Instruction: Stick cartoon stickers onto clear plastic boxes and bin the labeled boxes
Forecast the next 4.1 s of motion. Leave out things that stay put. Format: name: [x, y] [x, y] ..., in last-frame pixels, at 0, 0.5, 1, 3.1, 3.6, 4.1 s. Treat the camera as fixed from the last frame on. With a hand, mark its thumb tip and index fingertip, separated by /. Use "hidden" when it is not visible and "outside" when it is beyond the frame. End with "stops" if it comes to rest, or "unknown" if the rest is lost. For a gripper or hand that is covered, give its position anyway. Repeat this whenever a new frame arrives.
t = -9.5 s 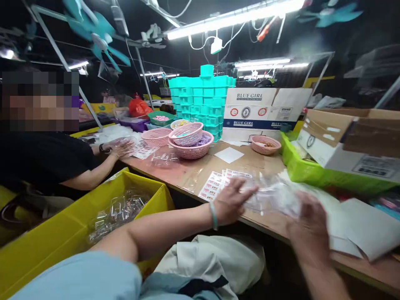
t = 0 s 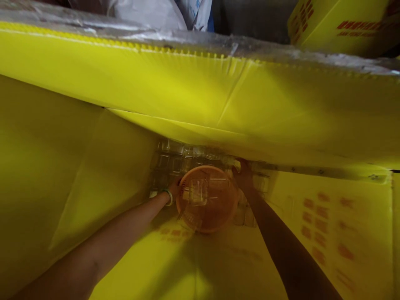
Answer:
pink plastic basket: [207, 198] [202, 193] [215, 210] hidden hidden hidden
pile of clear plastic boxes: [200, 196] [196, 189] [203, 207] hidden hidden hidden
left hand: [188, 183]/[189, 181] [178, 179]/[181, 171] [178, 192]/[181, 179] unknown
right hand: [233, 168]/[233, 157] [228, 165]/[233, 155] [283, 190]/[285, 169] unknown

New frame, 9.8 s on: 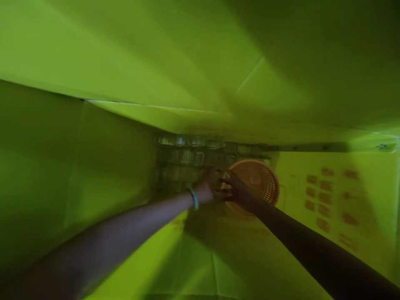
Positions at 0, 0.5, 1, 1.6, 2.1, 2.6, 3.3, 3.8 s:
handful of clear plastic boxes: [178, 177] [178, 177] [179, 179] [242, 188] [237, 181] stops
left hand: [225, 193]/[222, 170] [170, 174]/[167, 171] [176, 175]/[174, 174] [228, 188]/[232, 185] [165, 149]/[171, 139] [190, 160]/[187, 151] [181, 153]/[183, 136] [188, 147]/[187, 139]
right hand: [228, 180]/[225, 172] [227, 194]/[223, 192] [194, 178]/[191, 178] [257, 186]/[255, 179] [212, 149]/[211, 135] [227, 155]/[227, 139] [216, 160]/[212, 152] [201, 151]/[197, 141]

